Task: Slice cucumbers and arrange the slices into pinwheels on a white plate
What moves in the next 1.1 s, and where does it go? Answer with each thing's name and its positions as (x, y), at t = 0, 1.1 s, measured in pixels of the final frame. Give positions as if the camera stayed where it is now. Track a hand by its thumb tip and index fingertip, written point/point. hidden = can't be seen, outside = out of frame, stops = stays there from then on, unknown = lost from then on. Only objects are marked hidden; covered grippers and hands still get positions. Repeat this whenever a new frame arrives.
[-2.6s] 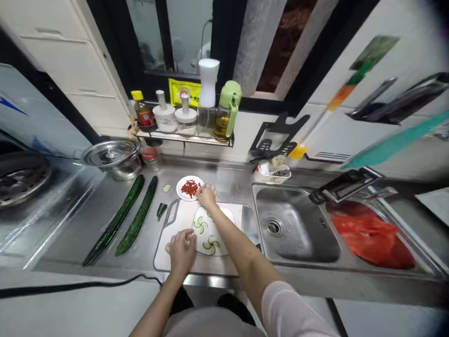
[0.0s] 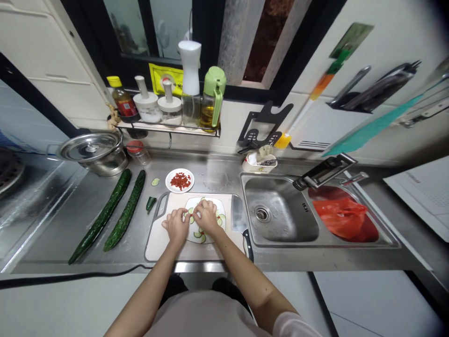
left hand: (187, 213)/(186, 212) (182, 228)/(180, 223)
right hand: (194, 213)/(195, 214) (226, 233)/(225, 226)

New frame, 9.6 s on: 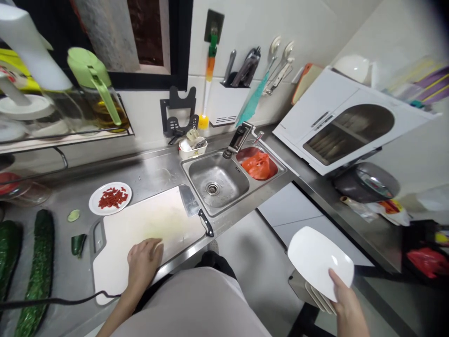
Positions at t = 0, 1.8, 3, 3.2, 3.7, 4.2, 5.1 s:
empty white square plate: (320, 261) (158, 177) (156, 177) stops
short cucumber piece: (79, 244) (79, 244) (79, 244) (79, 244) (79, 244) (79, 237) (137, 234)
right hand: (318, 262)/(323, 261) (172, 176)/(174, 170) (170, 176)/(174, 170) (168, 174)/(174, 167) (191, 194)/(193, 193) (196, 210)/(200, 204) (196, 212)/(197, 209)

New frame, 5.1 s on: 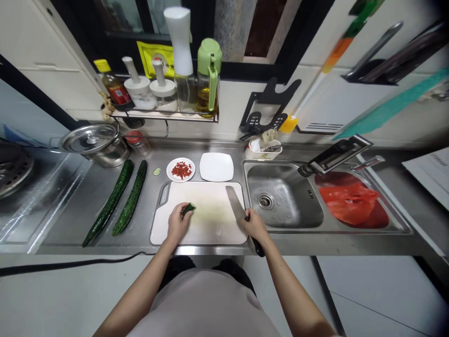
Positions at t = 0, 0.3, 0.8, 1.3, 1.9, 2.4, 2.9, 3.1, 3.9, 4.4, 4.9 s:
black-handled kitchen knife: (242, 215) (232, 216) (206, 213) (201, 214) (199, 215) (199, 214) (199, 214) (199, 214) (201, 215) (198, 213) (196, 211)
right hand: (243, 220)/(245, 217) (233, 219)/(233, 216) (212, 220)/(213, 219) (208, 223)/(209, 221) (210, 226)/(207, 224) (208, 224)/(205, 223) unknown

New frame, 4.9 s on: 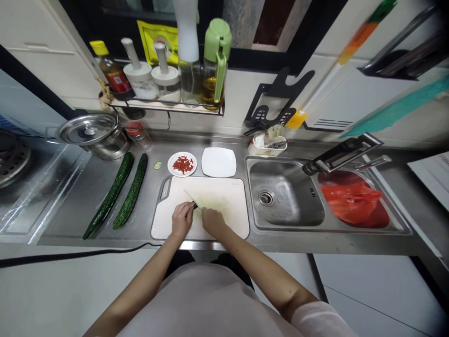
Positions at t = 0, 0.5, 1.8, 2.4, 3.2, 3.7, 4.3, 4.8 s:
black-handled kitchen knife: (198, 207) (194, 203) (214, 208) (223, 207) (223, 210) (220, 210) (227, 209) (228, 206)
small pale cucumber offcut: hidden hidden hidden (202, 199) (201, 197) (199, 196) (182, 188) (166, 174)
left hand: (192, 208)/(195, 205) (192, 208)/(195, 205) (189, 206)/(188, 199) (203, 201)/(203, 195) (208, 206)/(207, 203) (197, 191)/(198, 196) (177, 187)/(180, 190) (161, 174)/(164, 176)
right hand: (207, 215)/(204, 215) (200, 209)/(198, 207) (222, 212)/(218, 210) (225, 208)/(221, 199) (226, 210)/(222, 204) (228, 211)/(223, 204) (235, 215)/(232, 207) (235, 213)/(233, 206)

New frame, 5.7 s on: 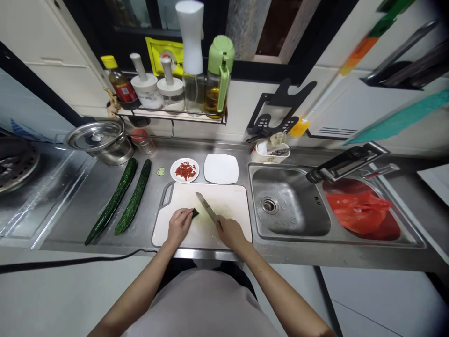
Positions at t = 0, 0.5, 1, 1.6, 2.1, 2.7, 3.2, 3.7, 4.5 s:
black-handled kitchen knife: (214, 216) (205, 217) (204, 217) (202, 220) (201, 216) (200, 214) stops
right hand: (219, 222)/(218, 222) (212, 227)/(210, 223) (211, 228)/(210, 226) (212, 230)/(209, 229) (210, 228)/(207, 227) (209, 225)/(205, 225) (208, 223)/(205, 223) (207, 223)/(204, 223) (206, 221)/(203, 220)

